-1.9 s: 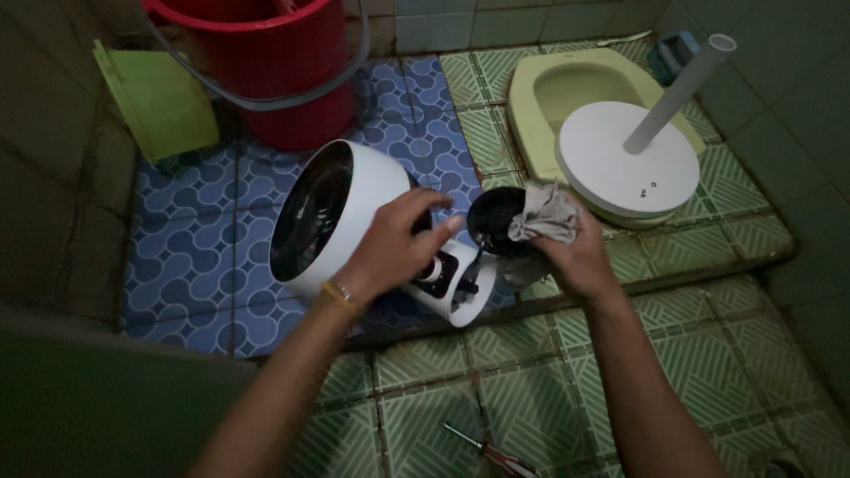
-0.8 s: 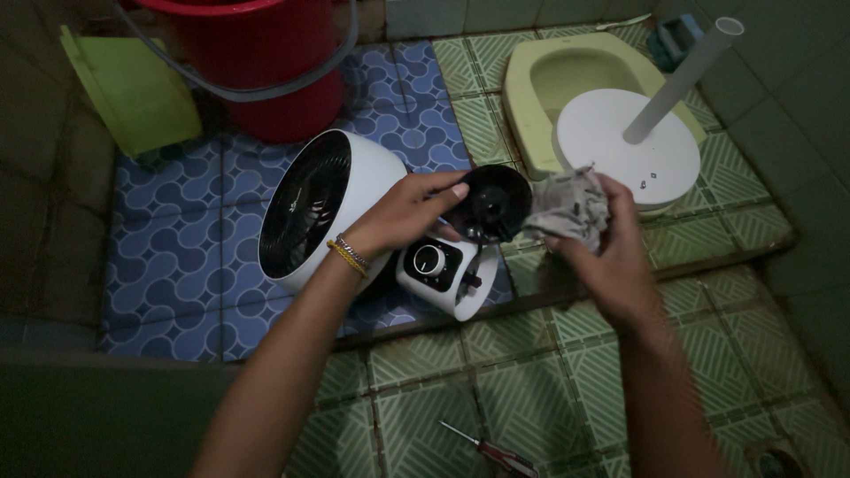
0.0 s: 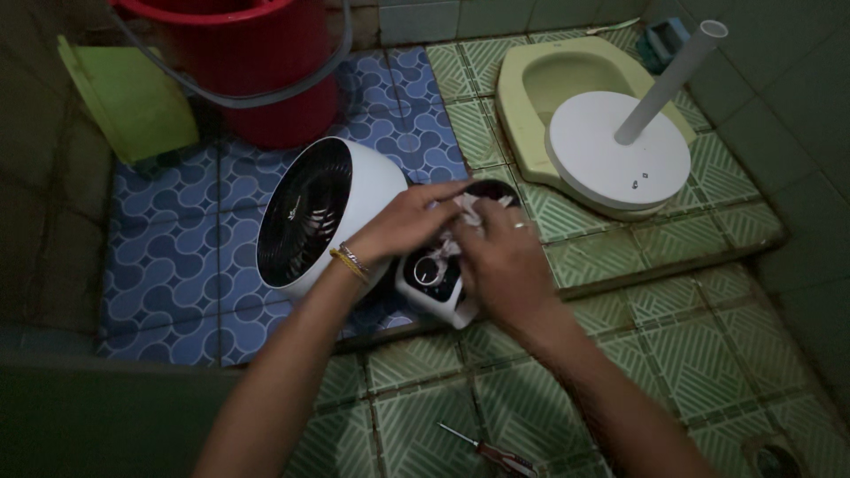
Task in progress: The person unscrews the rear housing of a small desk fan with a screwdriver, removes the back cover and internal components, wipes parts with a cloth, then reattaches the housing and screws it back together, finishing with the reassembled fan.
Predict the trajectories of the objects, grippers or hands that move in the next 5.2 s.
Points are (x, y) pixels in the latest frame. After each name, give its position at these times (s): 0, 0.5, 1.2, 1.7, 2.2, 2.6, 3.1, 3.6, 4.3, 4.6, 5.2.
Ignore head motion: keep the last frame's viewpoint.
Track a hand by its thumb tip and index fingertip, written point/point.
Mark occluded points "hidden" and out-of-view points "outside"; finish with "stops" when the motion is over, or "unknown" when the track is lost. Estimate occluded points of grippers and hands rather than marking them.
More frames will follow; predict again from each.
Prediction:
white and black desk fan: (353, 226) (353, 226) (353, 226) (353, 226) (350, 219) (357, 208) (334, 201) (328, 203) (329, 205) stops
round black fan cover: (491, 197) (480, 213) (477, 198) (472, 194) (460, 244) stops
grey cloth: (465, 220) (540, 201) (426, 369) (279, 309) stops
flag-pattern screwdriver: (486, 450) (486, 450) (486, 450) (486, 450) (486, 450) (486, 450) (482, 448) (509, 353) (490, 310) stops
left hand: (462, 203)/(474, 184) (459, 198)/(473, 183) (458, 190)/(474, 172) (453, 188)/(464, 172) (443, 221)/(422, 174) (418, 249)/(418, 209) (366, 226)/(375, 191) (360, 223)/(369, 191) (375, 226)/(381, 198) (381, 228)/(388, 201) (391, 231)/(396, 203)
right hand: (467, 259)/(459, 227) (544, 222)/(534, 202) (419, 372)/(420, 360) (379, 344)/(374, 333) (437, 314)/(455, 265) (447, 325)/(451, 296) (478, 448)/(485, 444) (529, 377)/(518, 357) (519, 343)/(519, 308) stops

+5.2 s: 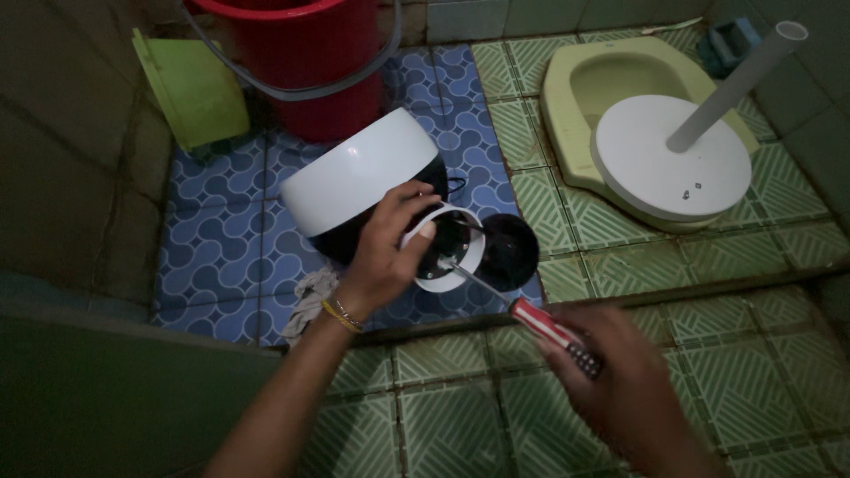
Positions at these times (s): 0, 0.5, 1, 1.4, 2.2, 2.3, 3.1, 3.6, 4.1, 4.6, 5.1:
flag-pattern screwdriver: (530, 316) (529, 315) (539, 313) (539, 311) (537, 306) (536, 308) (529, 311) (517, 306) (521, 304) (511, 308) (515, 299)
left hand: (429, 228)/(436, 200) (440, 235)/(445, 218) (444, 276)/(458, 260) (447, 283)/(461, 263) (447, 274)/(456, 266) (446, 274)/(454, 270) (440, 271)/(453, 265) (435, 262)/(445, 264) (437, 263)/(449, 263) (427, 257)/(440, 247) (428, 260)/(440, 258)
right hand: (545, 349)/(558, 316) (546, 366)/(544, 333) (554, 361)/(553, 335) (559, 364)/(552, 330) (557, 360)/(561, 321) (556, 362)/(557, 321) (546, 367)/(530, 327) (534, 360)/(536, 310) (539, 348)/(551, 313) (527, 370)/(512, 335) (522, 348)/(532, 311)

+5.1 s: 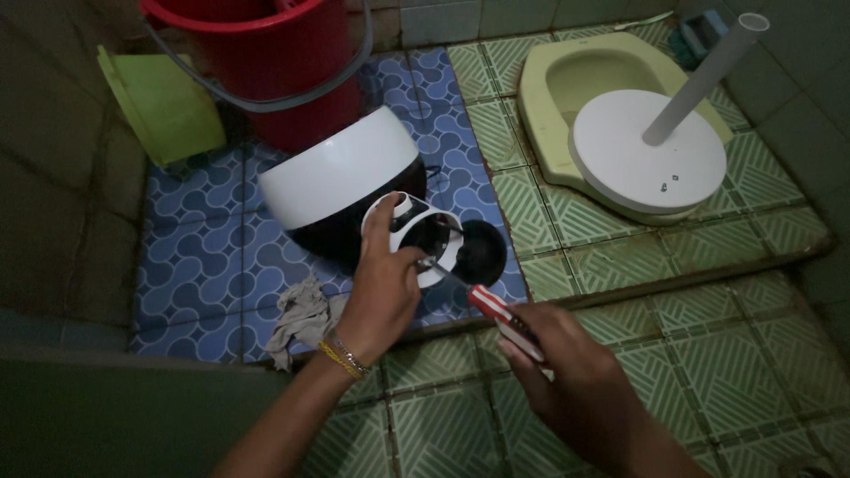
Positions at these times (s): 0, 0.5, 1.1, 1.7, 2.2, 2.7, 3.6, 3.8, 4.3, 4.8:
flag-pattern screwdriver: (489, 304) (491, 303) (491, 299) (486, 303) (487, 301) (487, 299) (474, 304) (471, 307) stops
left hand: (409, 267)/(422, 264) (410, 266)/(421, 264) (410, 266)/(422, 258) (405, 264)/(419, 256) (406, 266)/(420, 261) (407, 264)/(420, 257) (397, 257)/(415, 248) stops
right hand: (505, 351)/(512, 313) (507, 340)/(523, 306) (509, 343)/(520, 309) (508, 361)/(498, 319) (505, 341)/(520, 306) (504, 337)/(518, 302) (497, 348)/(499, 318) (497, 362)/(491, 332) (491, 354)/(467, 319) (476, 345)/(479, 314)

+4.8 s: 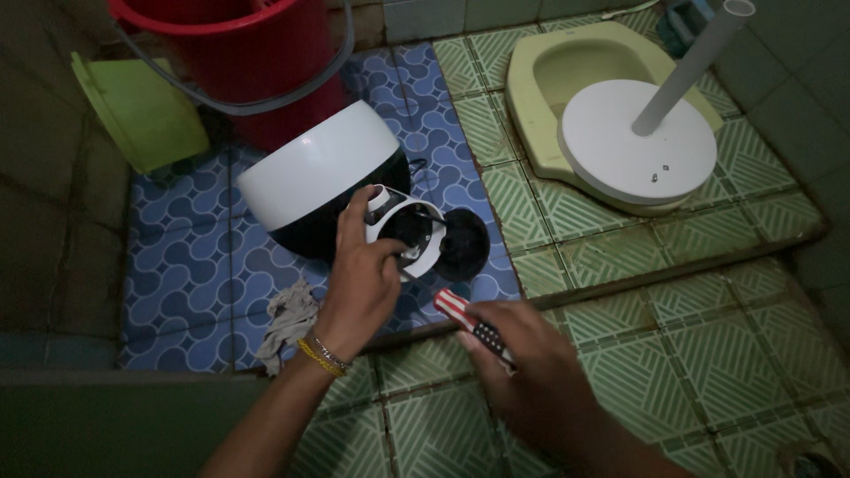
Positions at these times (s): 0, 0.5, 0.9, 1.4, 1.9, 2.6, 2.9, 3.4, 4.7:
flag-pattern screwdriver: (454, 308) (448, 312) (449, 316) (453, 309) (470, 314) (515, 293) (525, 286) (499, 270) (499, 275)
right hand: (467, 346)/(469, 314) (476, 363)/(465, 321) (458, 356)/(475, 319) (470, 355)/(479, 317) (457, 341)/(463, 301) (486, 302)/(496, 273) (497, 295)/(506, 267) (477, 279)/(496, 255) (497, 314)/(526, 258)

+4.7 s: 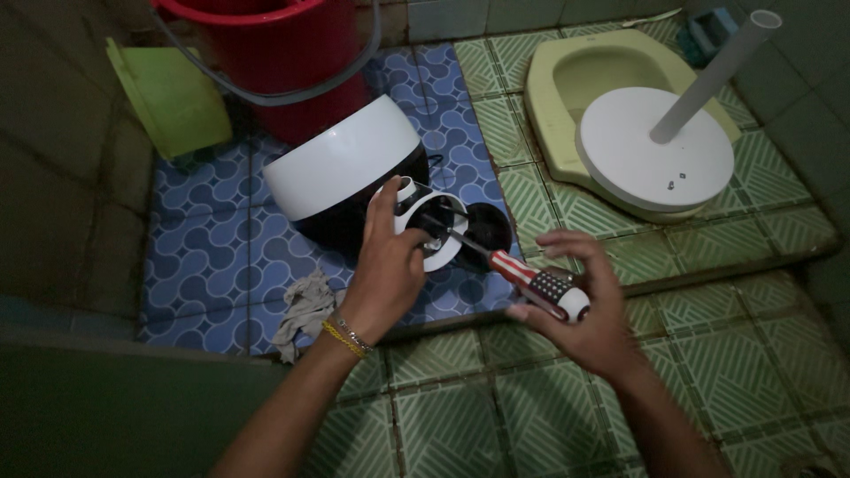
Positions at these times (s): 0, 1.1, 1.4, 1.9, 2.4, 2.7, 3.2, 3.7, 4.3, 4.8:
round black fan cover: (486, 234) (486, 234) (486, 234) (486, 234) (486, 234) (486, 234) (486, 234) (486, 234) (485, 242) (473, 254)
flag-pattern screwdriver: (518, 272) (515, 279) (515, 280) (526, 284) (574, 269) (549, 263) (545, 256) (550, 267) stops
left hand: (413, 252)/(424, 248) (420, 254)/(429, 251) (419, 253)/(429, 251) (416, 254)/(424, 251) (414, 250)/(423, 240) (410, 249)/(419, 248) (410, 252)/(424, 247) (410, 250)/(418, 243) (409, 256)/(418, 235) (412, 255)/(426, 223)
right hand: (514, 311)/(545, 257) (531, 316)/(525, 280) (526, 312)/(536, 269) (525, 309)/(534, 267) (571, 292)/(574, 283) (549, 283)/(565, 266) (535, 279)/(557, 249) (497, 286)/(524, 222) (484, 271)/(502, 219) (491, 278)/(489, 219)

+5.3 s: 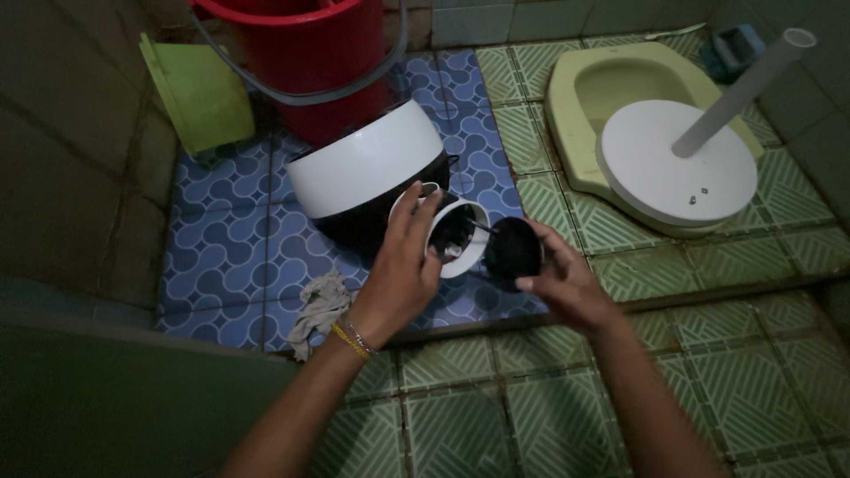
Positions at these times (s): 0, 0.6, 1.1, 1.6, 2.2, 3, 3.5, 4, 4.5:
round black fan cover: (513, 252) (533, 245) (523, 246) (527, 243) (510, 244) (510, 219) (513, 218) (534, 205) (539, 198)
left hand: (430, 253)/(437, 190) (439, 256)/(428, 195) (442, 251)/(431, 190) (441, 252)/(431, 191) (442, 249)/(430, 189) (467, 230)/(450, 174) (477, 227)/(457, 171) (506, 224)/(482, 165) (482, 243)/(500, 164)
right hand: (521, 286)/(516, 220) (555, 234)/(535, 219) (551, 235)/(529, 218) (565, 218)/(524, 218) (531, 235)/(519, 217) (509, 235)/(533, 194) (503, 219)/(530, 193) (535, 200)/(545, 182) (529, 203)/(543, 169)

